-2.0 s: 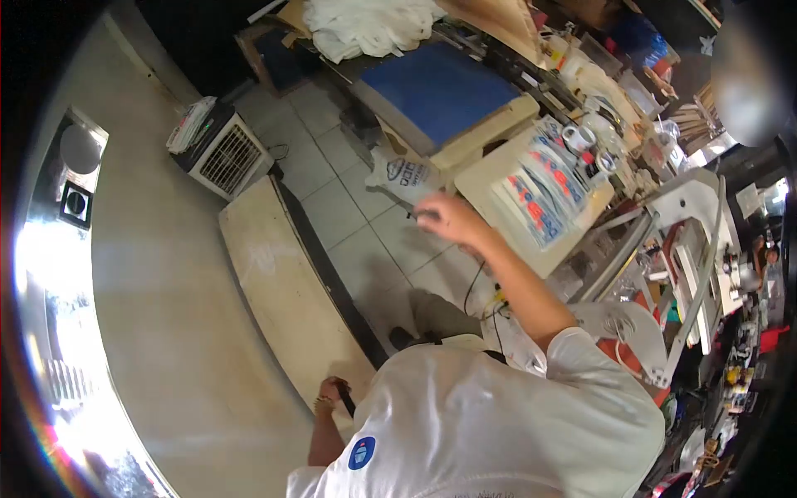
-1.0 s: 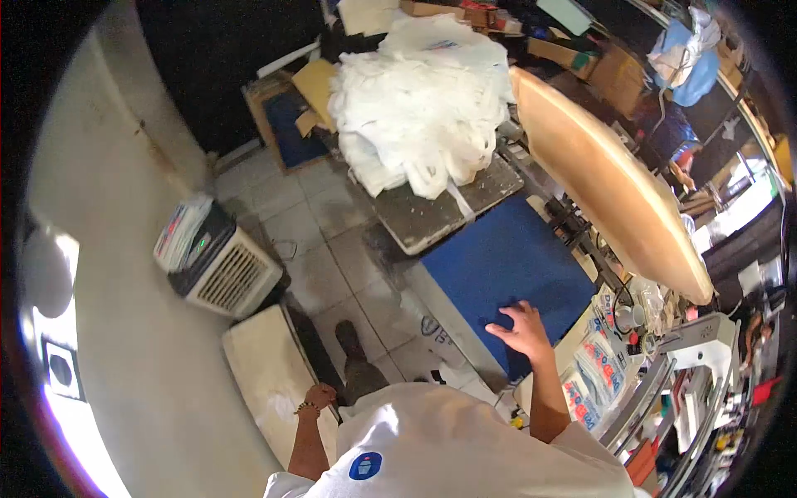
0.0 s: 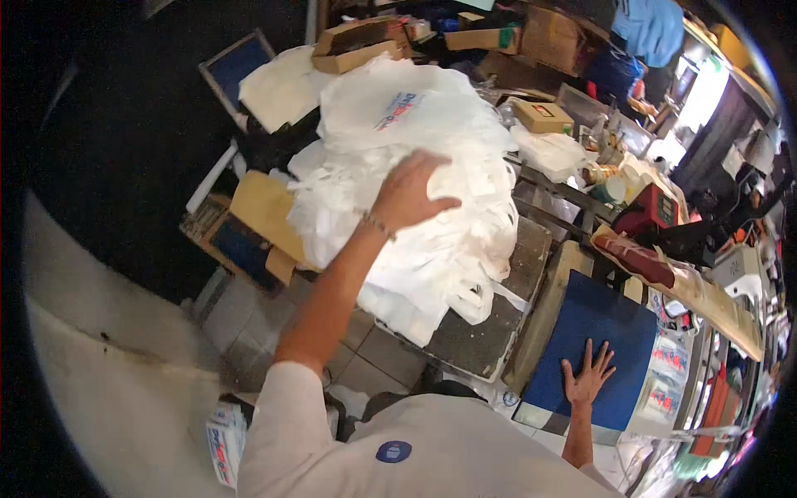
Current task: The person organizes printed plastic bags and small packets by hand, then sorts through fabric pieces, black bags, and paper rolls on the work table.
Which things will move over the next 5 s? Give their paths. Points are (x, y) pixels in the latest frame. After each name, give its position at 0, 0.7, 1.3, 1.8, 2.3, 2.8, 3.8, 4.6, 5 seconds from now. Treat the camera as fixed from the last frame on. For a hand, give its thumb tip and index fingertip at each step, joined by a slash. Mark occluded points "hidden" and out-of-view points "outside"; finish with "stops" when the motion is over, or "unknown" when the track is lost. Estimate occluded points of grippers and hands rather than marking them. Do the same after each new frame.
pile of white tote bags: (408, 181) (410, 184) (417, 203) (434, 207) (439, 210) (416, 197) (408, 198) (408, 208) (409, 198)
left hand: (455, 201)/(445, 162) (396, 80)/(398, 62) (407, 128)/(417, 113) (437, 187)/(450, 155) (427, 201)/(449, 162) (412, 166)/(431, 144) (399, 193)/(413, 155) (398, 171)/(412, 146) (399, 181)/(417, 156)
right hand: (567, 357)/(591, 338) (541, 346)/(574, 350) (529, 348)/(570, 348) (529, 349)/(570, 355) (508, 364)/(549, 362) (515, 363)/(548, 356) (406, 280)/(406, 277) (414, 282)/(423, 286) (419, 238)/(433, 241)

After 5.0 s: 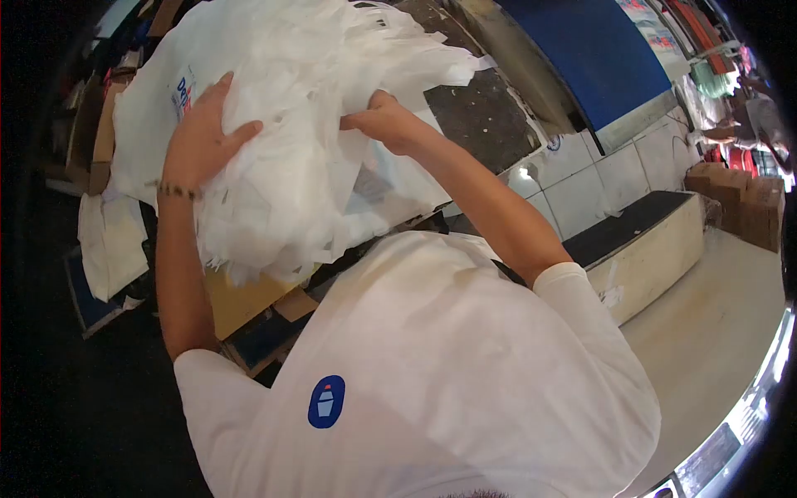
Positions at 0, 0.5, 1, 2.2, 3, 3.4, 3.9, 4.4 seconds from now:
pile of white tote bags: (280, 118) (278, 100) (275, 97) (222, 88) (262, 86) (264, 76) (272, 71) (278, 80)
stack of printed transfer sheets: (371, 184) (371, 184) (371, 184) hidden hidden (337, 97) (419, 100) (576, 80)
left hand: (248, 112)/(229, 72) (338, 156)/(348, 130) (357, 141)/(352, 138) (358, 145)/(360, 134) (356, 137)/(351, 131) (331, 111)/(320, 115) (340, 97)/(325, 107) (344, 121)/(336, 134)
right hand: (339, 122)/(352, 108) (393, 134)/(380, 119) (353, 155)/(380, 139) (358, 154)/(354, 140) (392, 173)/(373, 157) (346, 146)/(361, 145) (406, 154)/(401, 144) (506, 126)/(490, 113)

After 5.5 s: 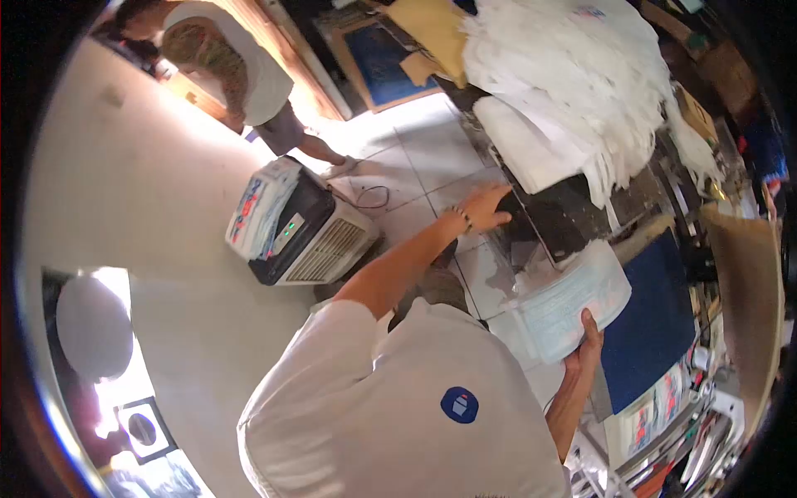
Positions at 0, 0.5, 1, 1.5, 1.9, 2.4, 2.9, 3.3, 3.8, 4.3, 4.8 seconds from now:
stack of printed transfer sheets: (573, 303) (508, 253) (453, 230) (398, 305) (336, 357) (325, 383) (328, 363) (450, 379) (600, 450) (602, 481) (608, 485)
left hand: (507, 215)/(507, 183) (499, 224)/(512, 232) (450, 219)/(449, 191) (381, 308)/(349, 277) (339, 380)/(300, 359) (332, 410)/(296, 389) (345, 409)/(317, 379) (464, 418)/(434, 366) (581, 482)/(596, 465) (597, 492)/(616, 476) (596, 491)/(613, 487)
right hand: (584, 310)/(591, 294) (516, 264)/(533, 239) (461, 232)/(468, 215) (401, 304)/(410, 272) (341, 344)/(341, 336) (328, 359)/(326, 363) (341, 341)/(332, 344) (467, 387)/(460, 345) (610, 443)/(602, 418) (606, 484)/(609, 466) (603, 490)/(602, 470)

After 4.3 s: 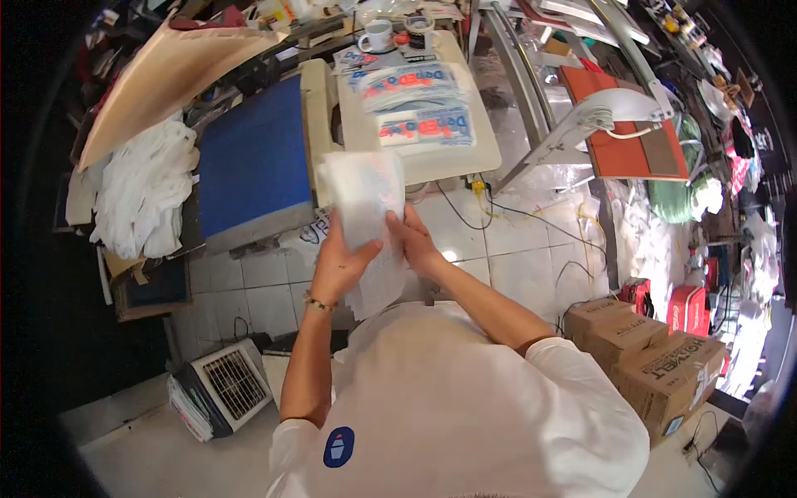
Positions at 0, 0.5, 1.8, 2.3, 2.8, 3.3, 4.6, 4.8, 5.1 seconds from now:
stack of printed transfer sheets: (371, 224) (428, 199) (414, 226) (417, 231) (417, 233) (426, 221) (453, 209) (440, 216) (425, 240)
left hand: (375, 238)/(354, 203) (414, 225)/(420, 193) (413, 218)/(399, 203) (421, 223)/(405, 206) (415, 226)/(401, 206) (381, 244)/(382, 232) (424, 236)/(417, 211) (408, 237)/(403, 214) (393, 254)/(390, 233)
right hand: (389, 213)/(385, 201) (423, 212)/(416, 203) (426, 226)/(418, 213) (428, 238)/(425, 217) (422, 246)/(421, 220) (436, 230)/(436, 206) (475, 213)/(473, 198) (494, 211)/(490, 195) (480, 239)/(476, 217)

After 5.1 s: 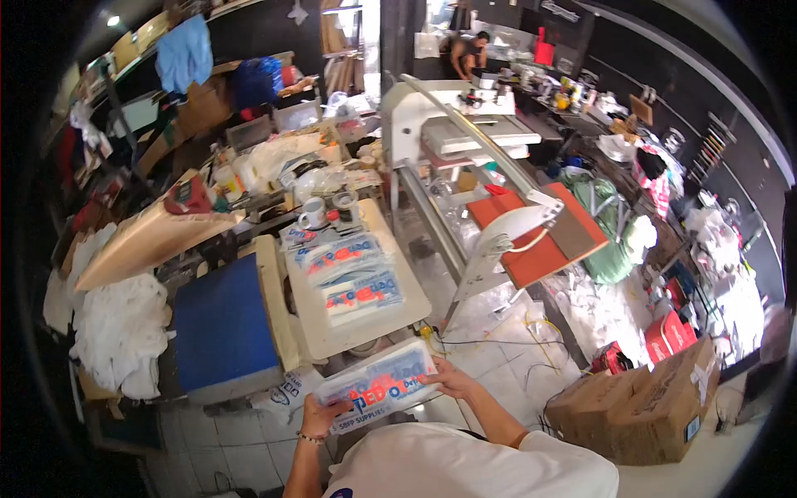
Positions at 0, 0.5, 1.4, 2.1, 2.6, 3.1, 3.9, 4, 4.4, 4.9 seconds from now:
stack of printed transfer sheets: (376, 386) (363, 392) (362, 394) (365, 393) (371, 394) (360, 391) (354, 345) (350, 313) (348, 251) (335, 255)
left hand: (352, 400)/(346, 385) (339, 409)/(330, 396) (342, 418)/(332, 399) (342, 412)/(330, 387) (344, 409)/(338, 388) (337, 413)/(323, 389) (327, 358)/(322, 346) (324, 325)/(319, 313) (326, 255)/(312, 255) (329, 360)/(330, 363)
right hand: (421, 375)/(415, 359) (401, 384)/(396, 363) (404, 382)/(395, 365) (409, 389)/(398, 372) (413, 387)/(403, 373) (403, 382)/(392, 366) (391, 330)/(393, 316) (384, 298)/(389, 285) (372, 242)/(381, 236) (371, 254)/(375, 251)

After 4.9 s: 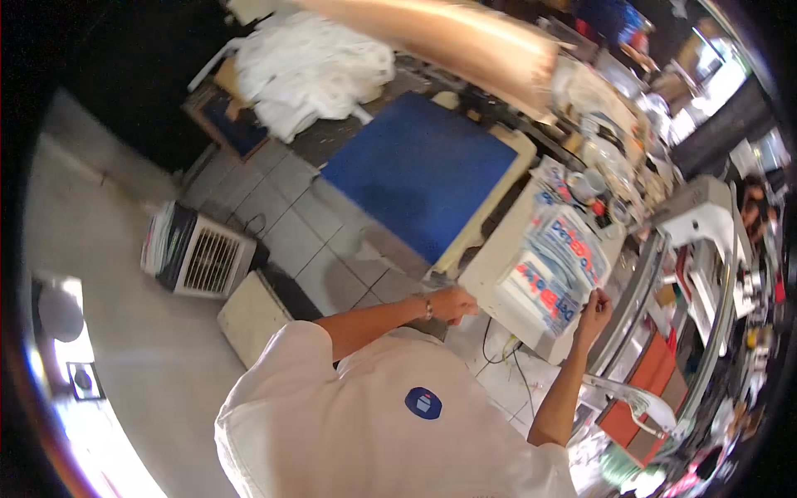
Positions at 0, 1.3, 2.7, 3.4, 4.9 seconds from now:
brown cardboard box with lid: outside outside outside outside (282, 262)
left hand: (471, 310)/(467, 311) (216, 235)/(220, 232) outside outside (264, 190)/(282, 200)
right hand: (592, 289)/(595, 288) (224, 197)/(231, 194) (255, 36)/(268, 29) (259, 42)/(265, 40) (227, 272)/(242, 272)

